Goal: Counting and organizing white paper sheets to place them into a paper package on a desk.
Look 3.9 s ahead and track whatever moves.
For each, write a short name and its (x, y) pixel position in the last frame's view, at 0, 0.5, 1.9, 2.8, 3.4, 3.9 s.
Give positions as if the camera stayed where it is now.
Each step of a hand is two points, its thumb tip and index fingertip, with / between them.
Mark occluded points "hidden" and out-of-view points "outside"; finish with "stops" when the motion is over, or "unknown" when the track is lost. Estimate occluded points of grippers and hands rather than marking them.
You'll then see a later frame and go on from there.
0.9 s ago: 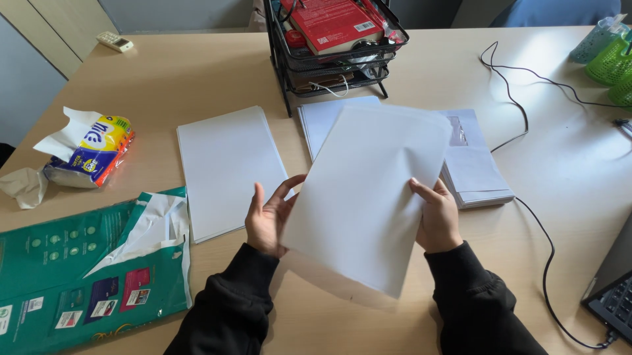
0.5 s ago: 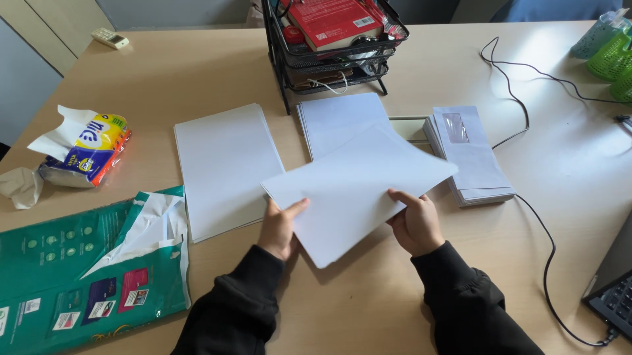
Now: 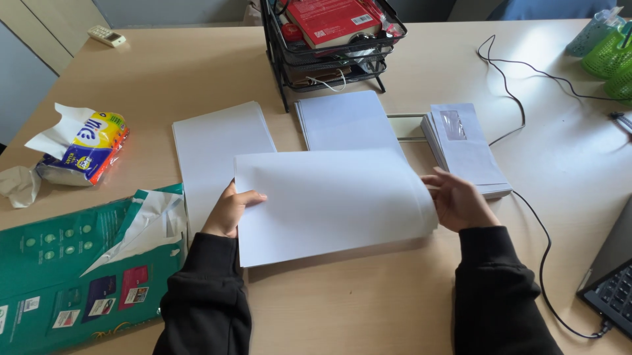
stack of white paper sheets: (334, 205) (337, 211) (359, 181) (358, 169) (347, 164) (335, 196)
left hand: (261, 194)/(261, 177) (276, 194)/(258, 180) (291, 193)/(268, 172) (291, 187)/(274, 170) (271, 178)/(256, 156) (210, 227)/(183, 211)
right hand: (444, 169)/(420, 177) (398, 193)/(400, 191) (428, 178)/(436, 161) (420, 180)/(424, 166) (410, 193)/(406, 184) (394, 214)/(388, 199)

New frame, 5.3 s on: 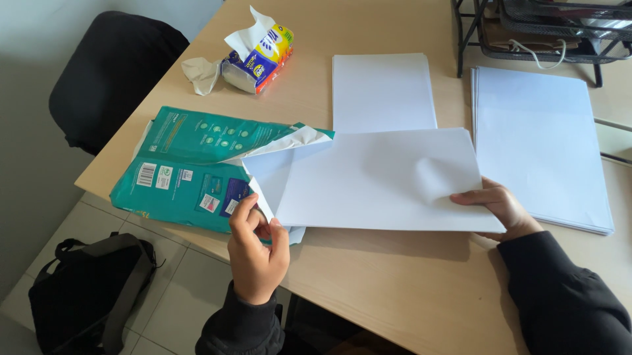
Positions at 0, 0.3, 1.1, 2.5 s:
stack of white paper sheets: (380, 181) (373, 180) (322, 188) (299, 170)
left hand: (276, 221)/(252, 196) (272, 220)/(250, 195) (282, 220)/(265, 195) (305, 229)/(300, 207)
right hand: (457, 195)/(451, 178) (443, 193)/(440, 182) (370, 202)/(357, 180) (305, 202)/(303, 166)

